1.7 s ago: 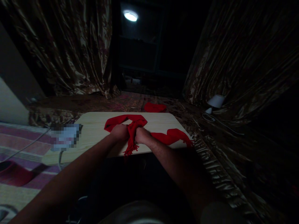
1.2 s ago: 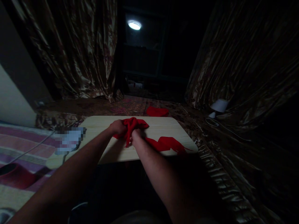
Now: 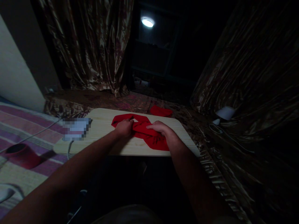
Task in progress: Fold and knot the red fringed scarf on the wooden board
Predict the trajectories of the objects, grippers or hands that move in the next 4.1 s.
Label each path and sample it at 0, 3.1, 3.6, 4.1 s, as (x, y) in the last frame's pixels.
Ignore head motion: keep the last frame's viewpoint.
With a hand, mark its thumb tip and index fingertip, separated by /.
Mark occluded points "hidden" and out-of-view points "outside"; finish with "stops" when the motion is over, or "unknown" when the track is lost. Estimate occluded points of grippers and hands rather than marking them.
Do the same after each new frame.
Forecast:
red fringed scarf: (142, 128) (135, 133) (133, 136) (134, 137)

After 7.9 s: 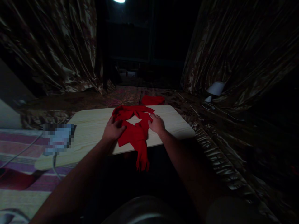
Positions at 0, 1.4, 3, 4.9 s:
red fringed scarf: (135, 132) (135, 132) (134, 131) (134, 126)
right hand: (150, 120)/(150, 117) (146, 123)/(146, 118) (143, 115)/(141, 110) (150, 121)/(149, 120)

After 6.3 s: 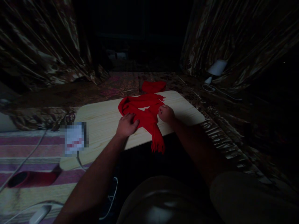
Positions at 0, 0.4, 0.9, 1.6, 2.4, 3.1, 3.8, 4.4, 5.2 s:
left hand: (138, 120)/(135, 114) (138, 120)/(135, 114) (138, 120)/(134, 116) (138, 121)/(134, 115) (144, 125)/(141, 116) (142, 124)/(138, 113) (141, 124)/(137, 119) (137, 120)/(137, 120) (141, 120)/(140, 115)
right hand: (160, 111)/(159, 111) (160, 110)/(159, 111) (161, 110)/(159, 108) (161, 111)/(161, 112) (153, 116)/(153, 115) (160, 110)/(160, 111) (158, 110)/(158, 112) (150, 127)/(147, 116) (155, 121)/(154, 122)

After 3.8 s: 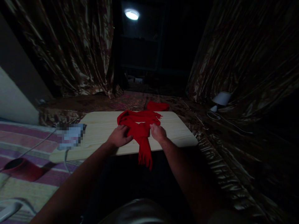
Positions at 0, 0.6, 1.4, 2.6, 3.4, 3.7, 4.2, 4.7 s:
red fringed scarf: (139, 129) (136, 129) (139, 132) (140, 122) (141, 122) (137, 128) (133, 126) (134, 126)
left hand: (132, 136)/(130, 130) (129, 130)/(130, 131) (133, 132)/(134, 127) (111, 121)/(114, 121) unknown
right hand: (151, 125)/(152, 128) (140, 140)/(140, 130) (145, 135)/(144, 136) (165, 125)/(163, 124) (153, 126)/(152, 129) (144, 131)/(143, 134) (137, 131)/(135, 128) (140, 133)/(136, 124)

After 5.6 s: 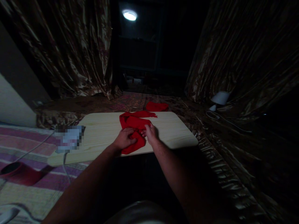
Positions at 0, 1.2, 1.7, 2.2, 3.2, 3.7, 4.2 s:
red fringed scarf: (136, 126) (135, 129) (130, 129) stops
left hand: (136, 139)/(136, 135) (120, 133)/(121, 132) (128, 133)/(127, 127) (127, 134)/(126, 129) (127, 133)/(126, 129) (127, 133)/(125, 129) (126, 133)/(124, 131)
right hand: (145, 125)/(145, 125) (165, 122)/(166, 122) (165, 126)/(165, 123) (186, 117)/(190, 111) (170, 128)/(168, 126) (184, 125)/(183, 124) (167, 124)/(166, 121)

